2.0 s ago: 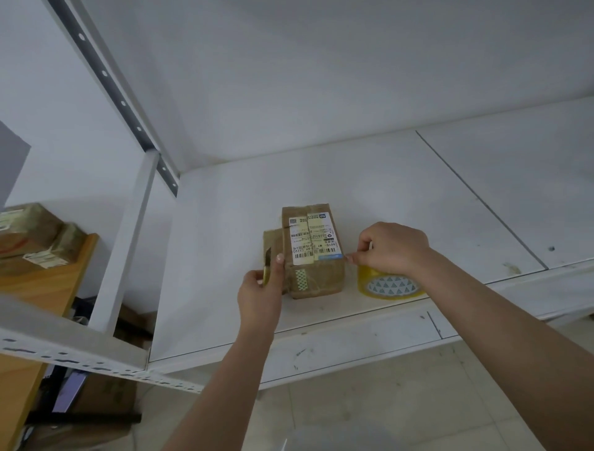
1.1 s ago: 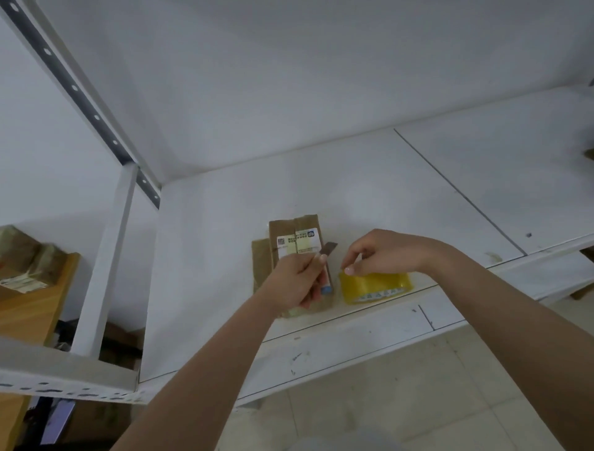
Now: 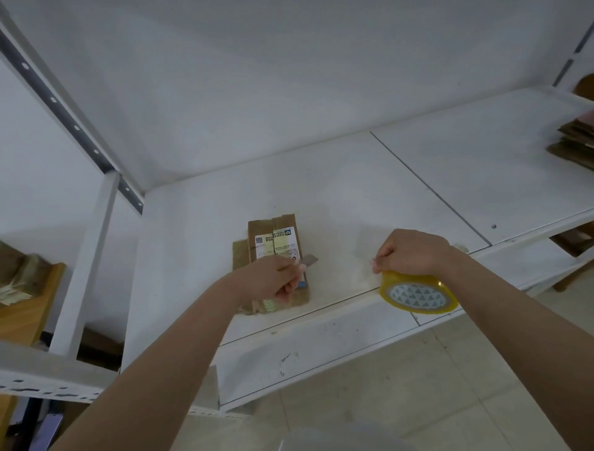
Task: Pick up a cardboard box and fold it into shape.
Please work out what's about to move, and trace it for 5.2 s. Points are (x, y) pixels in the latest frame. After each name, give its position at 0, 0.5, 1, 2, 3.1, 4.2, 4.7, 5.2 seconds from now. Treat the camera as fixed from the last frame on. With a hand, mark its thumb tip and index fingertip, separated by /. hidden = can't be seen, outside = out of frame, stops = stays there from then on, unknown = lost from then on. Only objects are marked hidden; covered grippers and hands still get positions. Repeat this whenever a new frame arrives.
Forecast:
yellow packing tape roll: (418, 289) (404, 279) (366, 258) (383, 247) stops
yellow utility knife: (298, 267) (291, 253) (296, 240) (182, 313) stops
left hand: (304, 262)/(296, 284) (319, 238)/(298, 269) (325, 240)/(320, 255) (266, 278)/(273, 265) (271, 305)/(265, 290) (282, 299)/(279, 273) (272, 257)/(269, 250) (305, 249)/(238, 225)
right hand: (367, 263)/(373, 272) (360, 241)/(362, 251) (339, 218)/(333, 220) (291, 275)/(287, 268) (294, 298)/(302, 267) (295, 293)/(285, 258) (301, 273)/(306, 239) (332, 238)/(332, 217)

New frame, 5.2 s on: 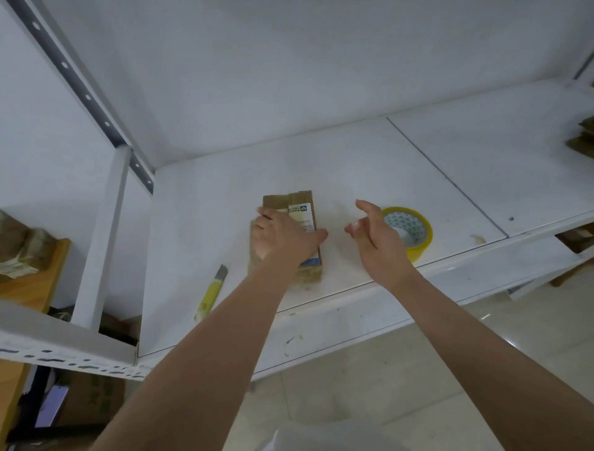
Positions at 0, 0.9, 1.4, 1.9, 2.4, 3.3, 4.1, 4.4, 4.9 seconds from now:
small cardboard box with white shipping label: (291, 237) (292, 250) (287, 251) (286, 253) (285, 252) (289, 249) stops
left hand: (325, 233)/(257, 206) (258, 241)/(294, 221) (280, 290)/(279, 256) (255, 278)/(273, 257) (272, 296)/(274, 261) (282, 291)/(277, 260) (285, 295)/(279, 258) (283, 287)/(281, 264) (295, 280)/(291, 257)
right hand: (355, 223)/(356, 202) (309, 264)/(312, 228) (297, 286)/(297, 260) (300, 290)/(303, 265) (299, 287)/(302, 263) (315, 287)/(336, 294) (306, 286)/(294, 253) (304, 279)/(295, 257) (304, 281)/(296, 258)

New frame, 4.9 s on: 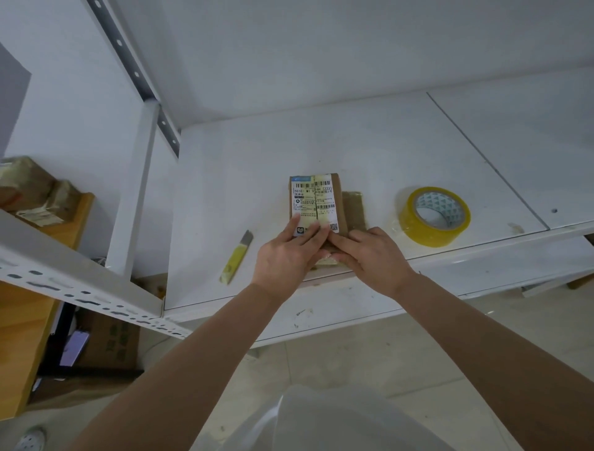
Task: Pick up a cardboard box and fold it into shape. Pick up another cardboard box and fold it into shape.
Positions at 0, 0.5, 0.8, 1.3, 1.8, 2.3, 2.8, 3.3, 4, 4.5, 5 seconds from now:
small cardboard box with white shipping label: (319, 219) (316, 218) (333, 191) (308, 190) (315, 216) (314, 219) (265, 143) (219, 132) stops
left hand: (323, 251)/(322, 228) (356, 245)/(329, 196) (324, 206)/(311, 168) (250, 187)/(251, 171) (289, 224)/(287, 200) (285, 250)/(288, 239) (237, 165)/(244, 164) (197, 149)/(203, 147) (262, 144)/(267, 121) (401, 225)/(410, 201) outside
right hand: (332, 253)/(326, 229) (380, 225)/(376, 205) (376, 223)/(382, 203) (344, 202)/(339, 187) (343, 216)/(332, 203) (323, 257)/(329, 245) (288, 169)/(289, 165) (246, 144)/(238, 142) (329, 152)/(327, 132) (474, 240)/(472, 214) outside

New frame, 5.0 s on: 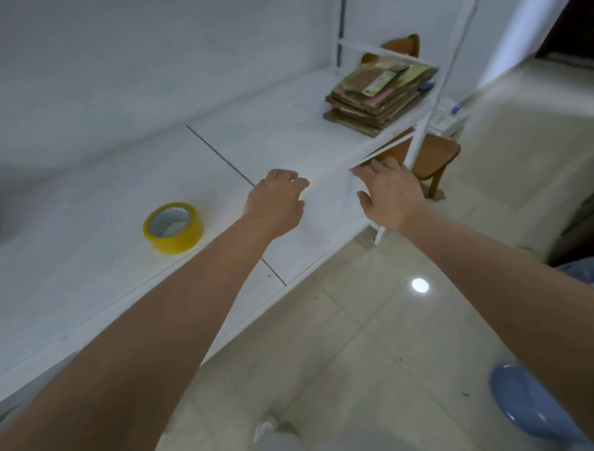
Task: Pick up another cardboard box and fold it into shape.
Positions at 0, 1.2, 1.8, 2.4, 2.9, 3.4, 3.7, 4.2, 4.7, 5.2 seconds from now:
brown cardboard box with old tape and label strip: (376, 75) (373, 77) (364, 89) (350, 66) (308, 103) (167, 168) (101, 177) (56, 244) (69, 275) (61, 283)
left hand: (300, 197)/(304, 176) (369, 88)/(359, 82) (366, 100)/(343, 96) (338, 64)/(319, 62) (286, 108)/(272, 101) (123, 188)/(105, 179) (34, 196)/(31, 189) outside outside outside
right hand: (358, 190)/(357, 169) (408, 67)/(409, 60) (380, 84)/(396, 64) (381, 40)/(396, 37) (333, 83)/(346, 83) (185, 135)/(199, 139) (108, 126)/(118, 141) (57, 197)/(22, 222) (63, 256)/(65, 234) (62, 235)/(60, 255)

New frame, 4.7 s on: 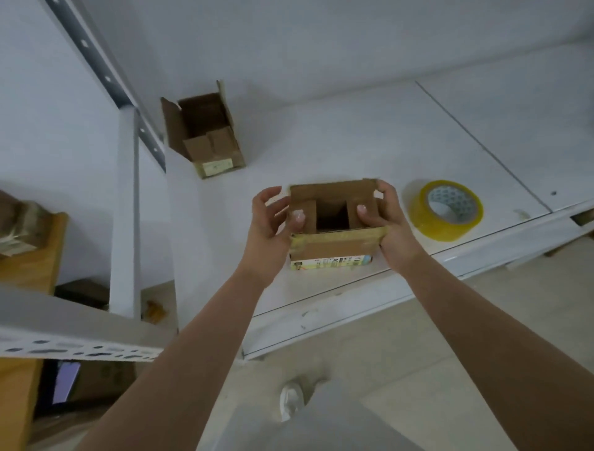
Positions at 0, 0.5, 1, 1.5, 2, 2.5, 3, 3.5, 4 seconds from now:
brown cardboard box with old tape and label strip: (334, 225) (336, 235) (333, 238) (334, 236) (333, 236) (331, 235) (334, 232) (333, 234) (329, 236)
yellow packing tape roll: (446, 210) (446, 210) (446, 210) (446, 208) (443, 207) (387, 190) (364, 188) (371, 194) (371, 202)
left hand: (300, 215)/(283, 193) (304, 216)/(301, 216) (331, 216)/(323, 189) (344, 229)/(333, 191) (343, 222)/(340, 191) (376, 193)/(349, 168) (327, 165)/(332, 150) (294, 172)/(300, 157) (271, 182)/(271, 165)
right hand: (358, 210)/(363, 186) (386, 191)/(365, 210) (353, 221)/(359, 216) (429, 237)/(440, 206) (441, 210)/(446, 201) (384, 188)/(376, 178) (349, 183)/(345, 172) (358, 161)/(370, 180) (352, 166)/(357, 181)

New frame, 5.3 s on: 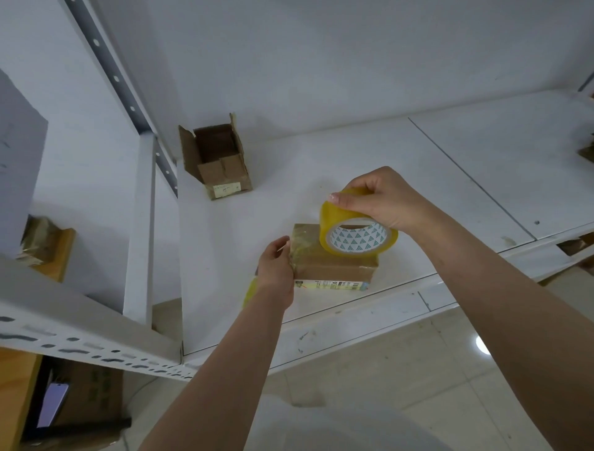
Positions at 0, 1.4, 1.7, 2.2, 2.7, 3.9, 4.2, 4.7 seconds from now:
brown cardboard box with old tape and label strip: (332, 258) (337, 255) (337, 253) (318, 241) (309, 240) stops
yellow packing tape roll: (358, 225) (431, 255) (423, 259) (405, 254) (389, 251) (412, 258) (412, 259) (415, 266)
yellow utility knife: (251, 292) (251, 292) (251, 292) (251, 292) (261, 288) (357, 197) (369, 226) (382, 222)
left hand: (290, 248)/(293, 242) (344, 270)/(332, 210) (341, 268)/(334, 210) (353, 257)/(360, 217) (265, 290)/(235, 274) (347, 198)/(340, 224) (357, 224)/(342, 242) (361, 220)/(347, 240)
right hand: (327, 194)/(337, 205) (388, 231)/(405, 234) (381, 233)/(398, 237) (364, 226)/(370, 226) (349, 222)/(357, 226) (368, 232)/(376, 235) (379, 228)/(377, 231) (387, 227)/(388, 234)

